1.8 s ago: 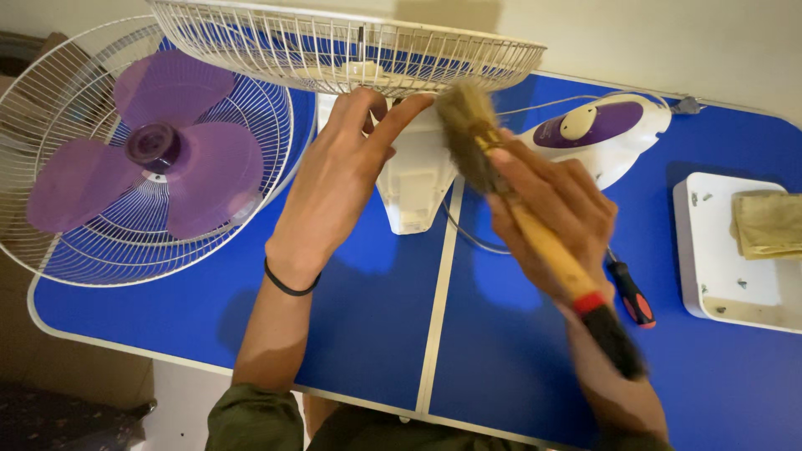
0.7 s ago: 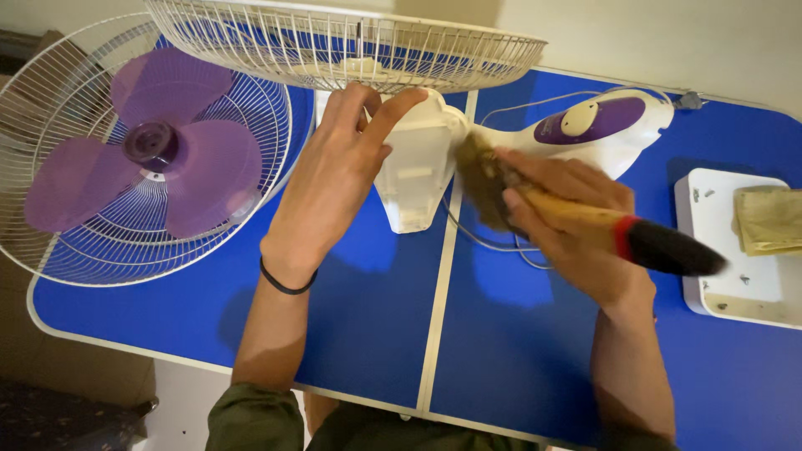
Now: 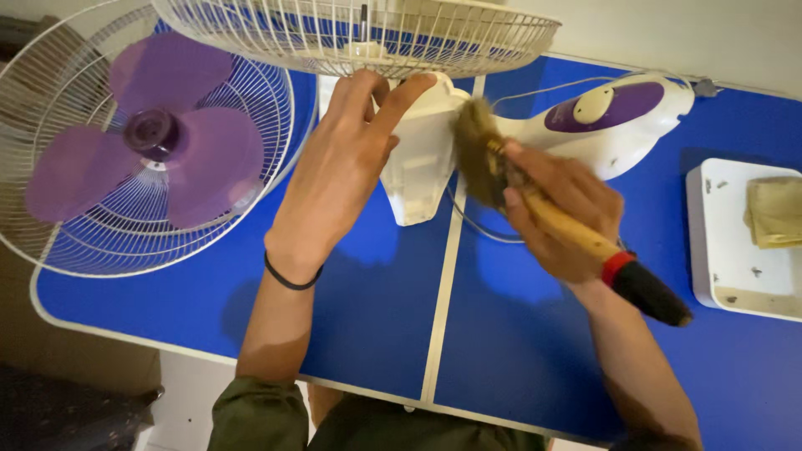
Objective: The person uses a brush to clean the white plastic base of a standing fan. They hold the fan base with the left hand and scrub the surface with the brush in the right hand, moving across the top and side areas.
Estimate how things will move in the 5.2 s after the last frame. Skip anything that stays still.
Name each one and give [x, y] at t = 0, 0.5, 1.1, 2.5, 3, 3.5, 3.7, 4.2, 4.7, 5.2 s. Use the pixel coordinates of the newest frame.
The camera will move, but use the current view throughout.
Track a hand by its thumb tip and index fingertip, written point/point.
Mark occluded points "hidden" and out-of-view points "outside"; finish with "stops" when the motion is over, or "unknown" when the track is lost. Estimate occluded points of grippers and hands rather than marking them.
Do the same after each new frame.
wooden-handled paintbrush: [564, 223] [524, 243] [523, 240] [557, 223] [528, 239] [513, 256] [537, 237] [524, 231] [527, 237] [566, 227]
right hand: [511, 188]/[515, 144] [485, 221]/[478, 185] [490, 199]/[488, 168] [517, 189]/[529, 147] [497, 204]/[492, 175] [484, 225]/[469, 198] [502, 199]/[509, 162] [485, 227]/[481, 198] [489, 229]/[478, 198] [517, 192]/[524, 149]

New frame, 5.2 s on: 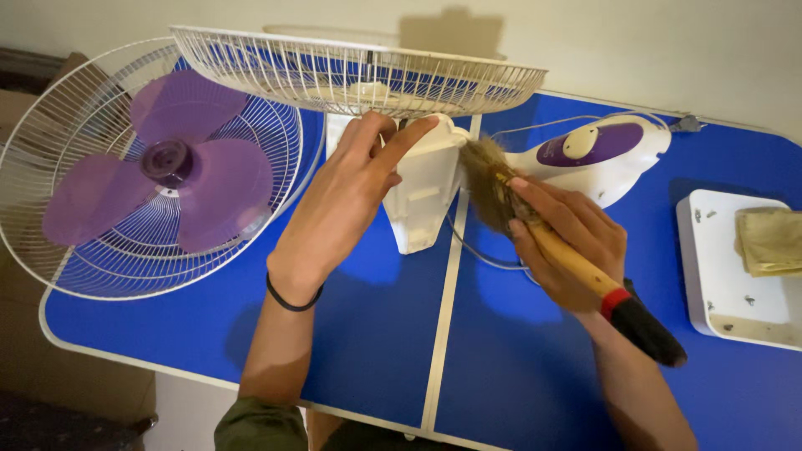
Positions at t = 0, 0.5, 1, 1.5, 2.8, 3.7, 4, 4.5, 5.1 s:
wooden-handled paintbrush: [560, 251] [459, 286] [489, 273] [472, 281] [500, 263] [530, 254] [463, 272] [474, 270] [458, 275]
right hand: [512, 217]/[518, 177] [432, 259]/[404, 226] [452, 237]/[438, 200] [442, 259]/[424, 223] [465, 231]/[463, 189] [485, 207]/[491, 168] [440, 247]/[429, 210] [446, 237]/[433, 207] [440, 253]/[417, 227]

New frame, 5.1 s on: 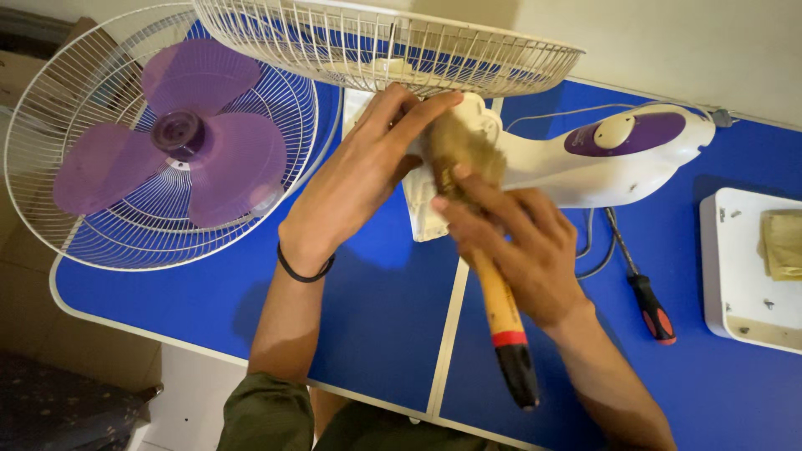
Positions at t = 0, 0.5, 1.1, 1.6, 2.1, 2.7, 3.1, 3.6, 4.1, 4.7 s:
wooden-handled paintbrush: [484, 257] [500, 272] [483, 270] [483, 264] [480, 273] [460, 272] [483, 264] [470, 273] [457, 267] [493, 268]
left hand: [416, 165]/[460, 88] [404, 146]/[457, 91] [400, 146]/[454, 86] [413, 146]/[438, 114] [405, 149]/[422, 101] [394, 142]/[442, 80] [392, 139]/[435, 83] [392, 141]/[433, 85] [393, 133]/[428, 82] [398, 137]/[432, 89]
right hand: [465, 234]/[446, 205] [459, 241]/[453, 200] [441, 252]/[429, 210] [437, 235]/[425, 196] [441, 251]/[426, 210] [429, 246]/[419, 208] [446, 237]/[440, 198] [444, 256]/[421, 217] [436, 268]/[414, 223] [454, 232]/[453, 194]

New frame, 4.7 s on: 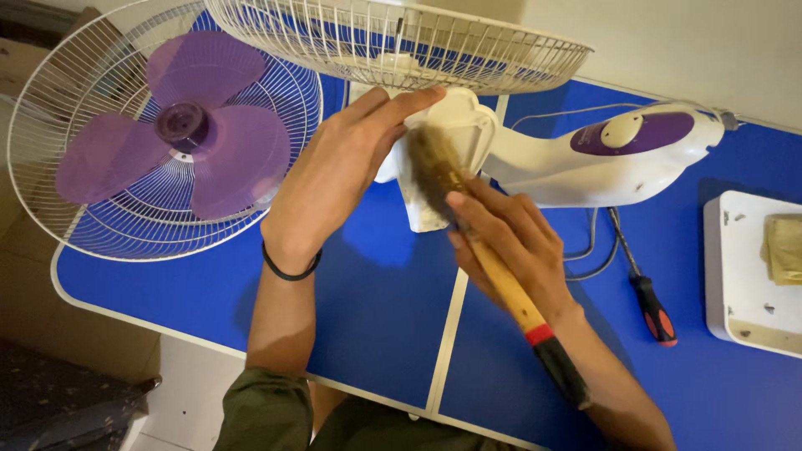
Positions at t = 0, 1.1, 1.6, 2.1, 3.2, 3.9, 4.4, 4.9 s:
wooden-handled paintbrush: [495, 267] [546, 246] [472, 264] [468, 268] [508, 259] [555, 223] [583, 219] [525, 243]
left hand: [401, 133]/[437, 85] [403, 133]/[429, 79] [406, 133]/[434, 76] [406, 131]/[431, 78] [409, 142]/[428, 77] [407, 151]/[431, 82] stops
right hand: [456, 230]/[456, 192] [499, 205]/[505, 158] [444, 242]/[432, 205] [446, 255]/[411, 219] [471, 230]/[448, 193] [506, 212]/[503, 178] [525, 196]/[525, 154] [481, 233]/[473, 200]

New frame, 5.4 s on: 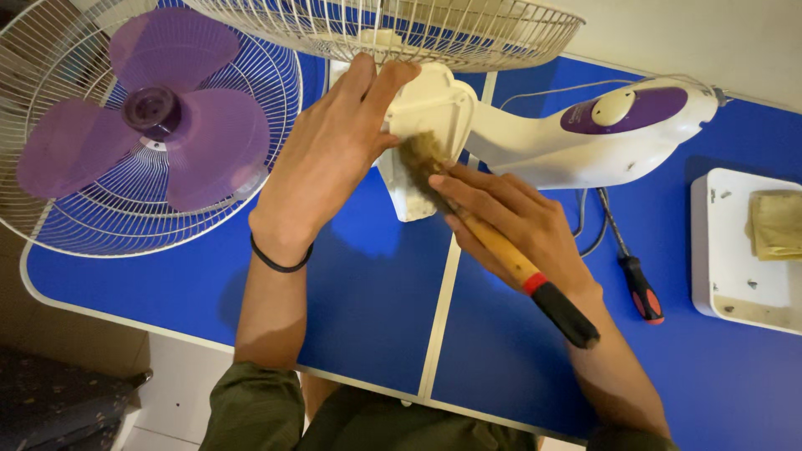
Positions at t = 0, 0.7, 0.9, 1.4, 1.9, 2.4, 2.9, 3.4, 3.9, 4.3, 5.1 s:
wooden-handled paintbrush: [495, 243] [467, 260] [477, 246] [478, 251] [522, 235] [501, 237] [497, 236] [492, 235] [487, 230] stops
right hand: [451, 217]/[435, 176] [431, 240]/[409, 205] [443, 235]/[421, 192] [442, 235]/[421, 194] [474, 200]/[478, 157] [459, 208]/[458, 169] [455, 209]/[451, 170] [454, 207]/[455, 166] [450, 209]/[447, 170] [450, 212]/[444, 171] [446, 214]/[440, 174]

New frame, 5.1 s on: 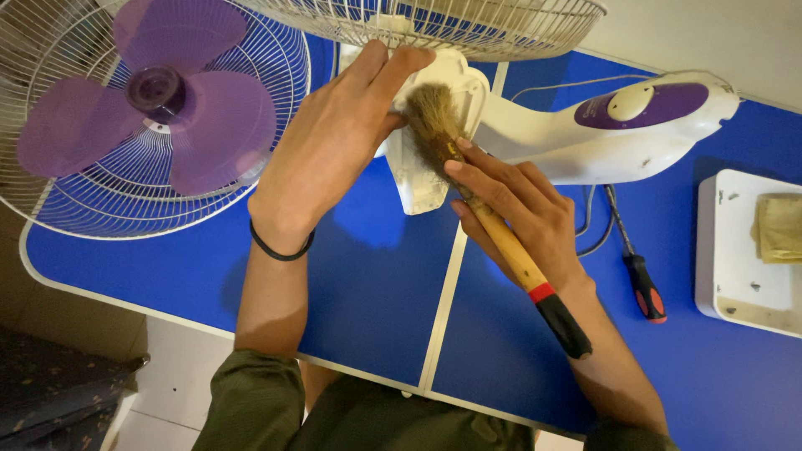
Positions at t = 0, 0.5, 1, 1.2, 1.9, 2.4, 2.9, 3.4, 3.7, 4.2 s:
wooden-handled paintbrush: [494, 225] [492, 227] [487, 226] [484, 227] [518, 238] [548, 233] [548, 225] [483, 221] [484, 220] [528, 259]
white plastic fan base plate: [431, 130] [432, 130] [432, 130] [431, 131] [436, 128] [430, 124] [427, 114] [424, 111] [424, 109] [448, 148]
left hand: [400, 121]/[422, 55] [400, 121]/[424, 54] [397, 120]/[425, 52] [397, 116]/[424, 52] [400, 113]/[422, 55] [399, 123]/[430, 56] [379, 112]/[450, 48] [389, 108]/[418, 56] [396, 132]/[386, 95] [414, 165]/[413, 163]
right hand: [454, 206]/[452, 164] [454, 208]/[451, 165] [453, 210]/[449, 167] [452, 212]/[445, 169] [471, 208]/[465, 165] [490, 198]/[488, 157] [489, 186]/[494, 141] [451, 214]/[431, 180] [454, 209]/[435, 170] [485, 242]/[489, 202]

